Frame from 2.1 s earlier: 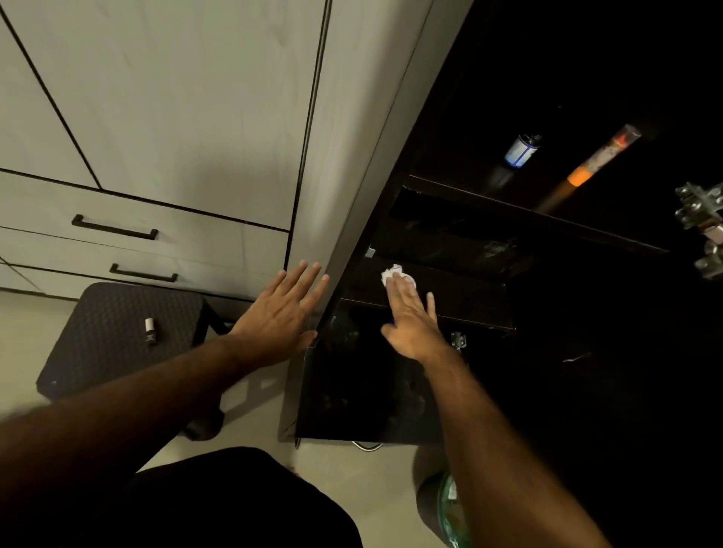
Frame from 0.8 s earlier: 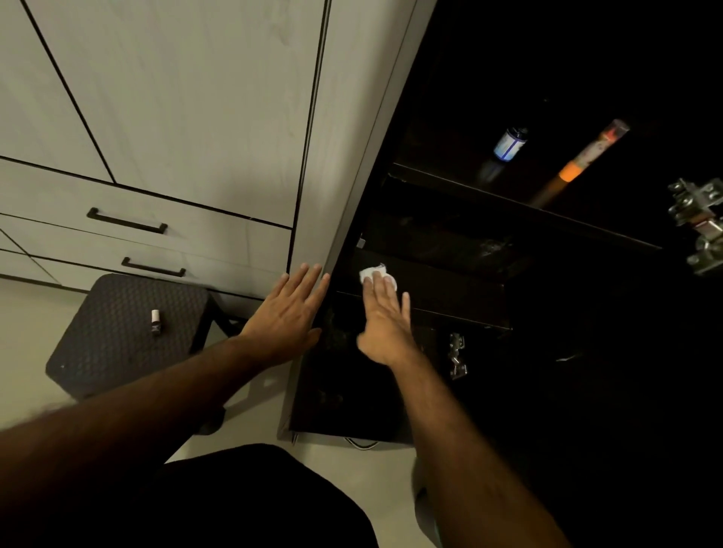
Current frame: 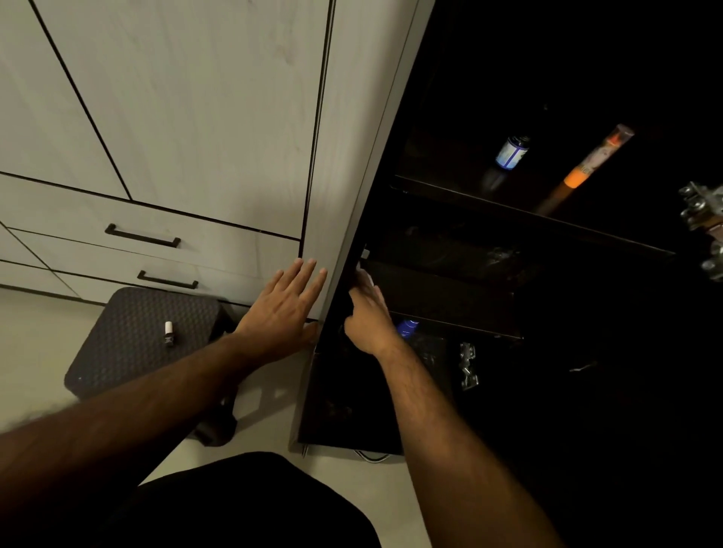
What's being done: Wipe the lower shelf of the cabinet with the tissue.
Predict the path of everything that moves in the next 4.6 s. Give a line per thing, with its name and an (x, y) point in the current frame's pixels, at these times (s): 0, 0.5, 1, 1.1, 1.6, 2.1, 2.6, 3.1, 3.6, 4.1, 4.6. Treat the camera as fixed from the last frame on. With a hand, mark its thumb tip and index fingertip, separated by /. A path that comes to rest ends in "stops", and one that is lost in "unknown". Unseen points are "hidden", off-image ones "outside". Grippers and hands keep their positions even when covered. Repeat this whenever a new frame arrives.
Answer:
crumpled white tissue: (364, 277) (341, 298) (358, 275) (362, 262) (360, 265) (357, 268) (369, 263) (381, 259) (390, 227) (398, 208) (388, 252)
left hand: (321, 321)/(322, 266) (306, 318)/(313, 262) (315, 309)/(321, 252) (316, 309)/(322, 251) (325, 316)/(334, 259) (320, 311)/(326, 256) (340, 275)/(323, 207) (397, 197)/(376, 67) (387, 210)/(340, 98) (371, 245)/(308, 177) (363, 269)/(313, 214)
right hand: (354, 316)/(349, 268) (372, 269)/(358, 264) (436, 234)/(372, 221) (440, 216)/(379, 213) (355, 219)/(359, 217) (360, 267)/(355, 239) (420, 199)/(428, 188) (381, 256)/(385, 257) (382, 220)/(380, 222) (418, 213)/(418, 205) (398, 245)/(404, 251)

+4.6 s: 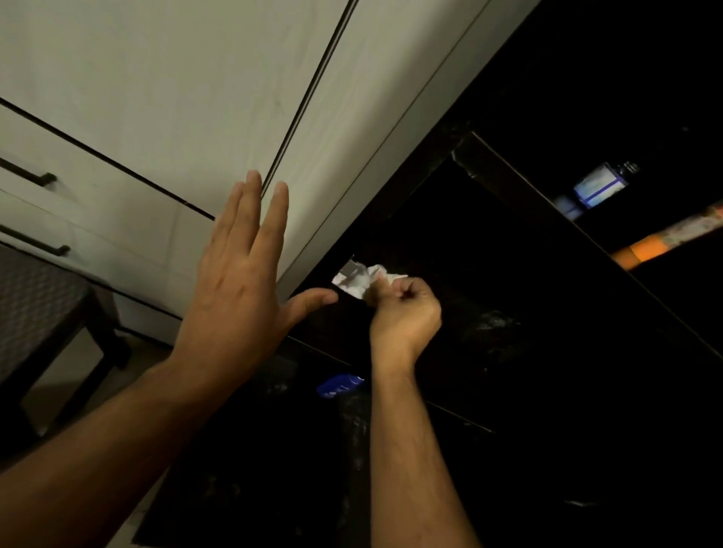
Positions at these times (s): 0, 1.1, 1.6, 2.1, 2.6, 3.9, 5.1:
crumpled white tissue: (361, 279) (495, 215) (421, 284) (473, 255) (461, 288) (480, 320) (455, 352)
left hand: (334, 291)/(278, 181) (375, 370)/(376, 287) (394, 381)/(375, 291) (406, 373)/(381, 283) (403, 397)/(383, 304) (403, 384)/(376, 303) (460, 391)/(449, 310)
right hand: (378, 273)/(385, 283) (501, 225)/(503, 232) (438, 281)/(447, 293) (488, 262)/(489, 265) (480, 294)/(485, 295) (496, 327)/(501, 332) (462, 344)/(472, 352)

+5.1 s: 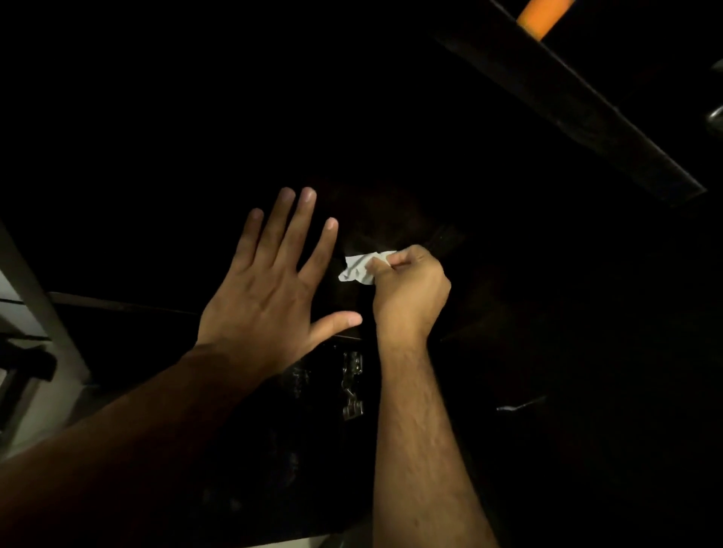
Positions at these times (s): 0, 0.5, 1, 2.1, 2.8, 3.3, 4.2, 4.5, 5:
crumpled white tissue: (364, 267) (403, 249) (449, 229) (388, 273) (484, 212) (390, 302) (397, 345) (321, 336) (119, 306)
left hand: (359, 310)/(326, 210) (359, 309)/(324, 210) (335, 281)/(323, 211) (327, 277)/(322, 213) (304, 284)/(295, 208) (252, 345)/(248, 253) (213, 405)/(204, 305) (142, 427)/(132, 324) outside

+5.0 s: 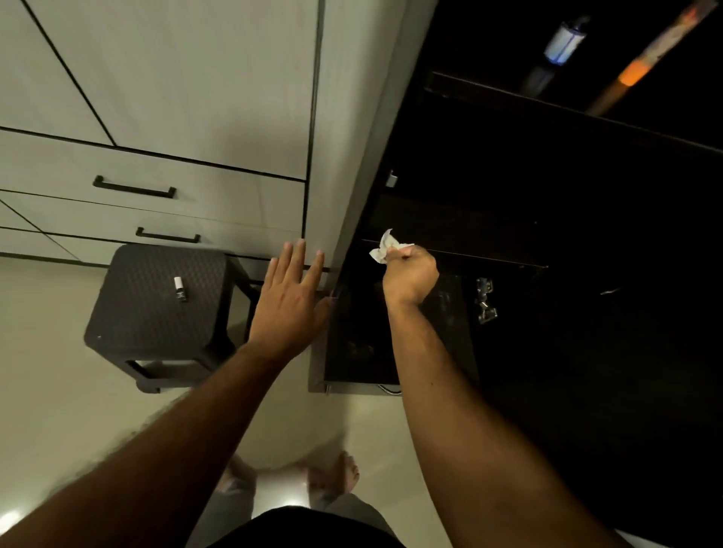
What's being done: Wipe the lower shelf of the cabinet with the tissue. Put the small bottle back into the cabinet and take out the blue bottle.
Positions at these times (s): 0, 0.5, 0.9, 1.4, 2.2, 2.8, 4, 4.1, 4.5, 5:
crumpled white tissue: (387, 246) (334, 274) (266, 304) (165, 308) (151, 309) stops
small dark nail polish bottle with white cap: (180, 288) (180, 288) (180, 288) (180, 288) (180, 288) (180, 288) (178, 247) (184, 242) (259, 219) (428, 238)
left hand: (329, 297)/(317, 247) (258, 299)/(249, 251) (221, 319)/(220, 295) (143, 309)/(148, 304) (124, 300)/(126, 297) (163, 287)/(171, 292) (169, 261)/(172, 246) (178, 259)/(181, 241) (253, 237)/(255, 218) (409, 252)/(421, 233)
right hand: (393, 247)/(392, 252) (336, 273)/(334, 274) (264, 309)/(262, 306) (157, 311)/(155, 302) (146, 295)/(149, 293) (191, 286)/(190, 287) (184, 260)/(182, 250) (191, 253)/(190, 243) (263, 233)/(258, 218) (428, 253)/(430, 236)

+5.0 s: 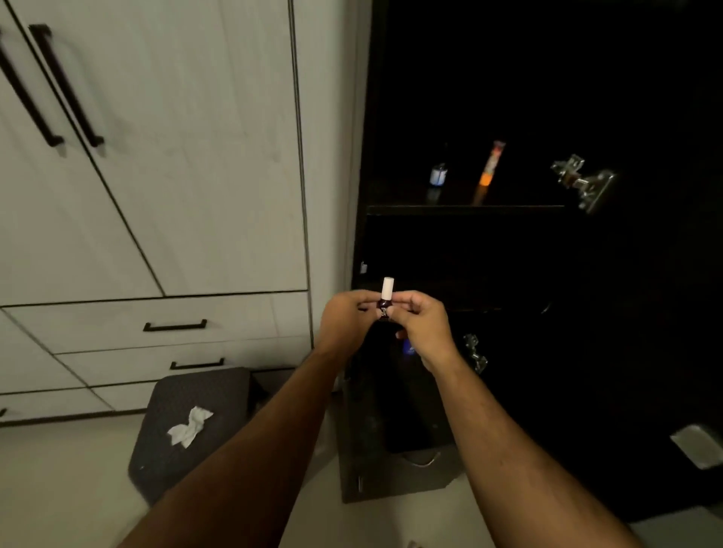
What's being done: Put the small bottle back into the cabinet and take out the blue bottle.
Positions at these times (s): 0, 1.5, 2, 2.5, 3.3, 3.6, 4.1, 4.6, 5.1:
small dark nail polish bottle with white cap: (386, 298) (438, 266) (434, 274) stops
left hand: (378, 311)/(383, 297) (428, 277)/(434, 264) (424, 285)/(432, 274) (423, 286)/(432, 278) (427, 315)/(429, 314) (417, 366)/(421, 365) (400, 382)/(400, 376) (401, 362)/(394, 346) (407, 347)/(400, 334)
right hand: (389, 308)/(385, 295) (448, 272)/(439, 267) (444, 278)/(435, 275) (440, 282)/(433, 279) (452, 318)/(449, 316) (447, 370)/(444, 368) (432, 389)/(429, 387) (425, 359)/(424, 351) (419, 345)/(417, 336)

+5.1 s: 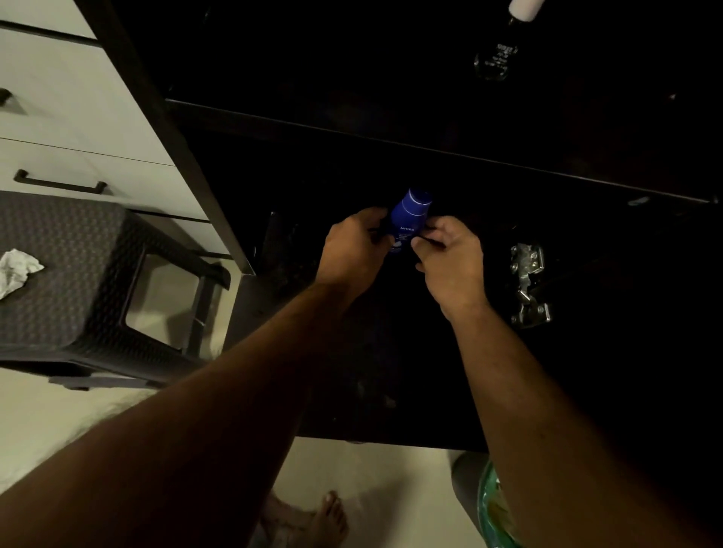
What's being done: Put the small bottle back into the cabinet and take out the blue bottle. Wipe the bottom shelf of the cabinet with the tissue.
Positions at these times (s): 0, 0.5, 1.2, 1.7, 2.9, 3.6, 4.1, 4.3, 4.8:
crumpled white tissue: (14, 272) (14, 272) (14, 272) (14, 272) outside (247, 327) (401, 354) (397, 356) (371, 354)
blue Nivea lotion bottle: (408, 220) (404, 272) (172, 394) outside (40, 237) (42, 241) (42, 241) (42, 241) hidden
left hand: (389, 237)/(383, 208) (389, 281)/(388, 258) (153, 401)/(177, 382) outside outside (214, 332)/(211, 352) (269, 321)/(278, 312) (282, 330)/(295, 321) (308, 320)/(318, 308)
right hand: (414, 239)/(417, 221) (414, 282)/(414, 268) (203, 390)/(213, 375) outside/(11, 321) (50, 239)/(65, 232) (259, 320)/(246, 338) (415, 349)/(442, 346) (404, 360)/(412, 352) (365, 362)/(381, 319)

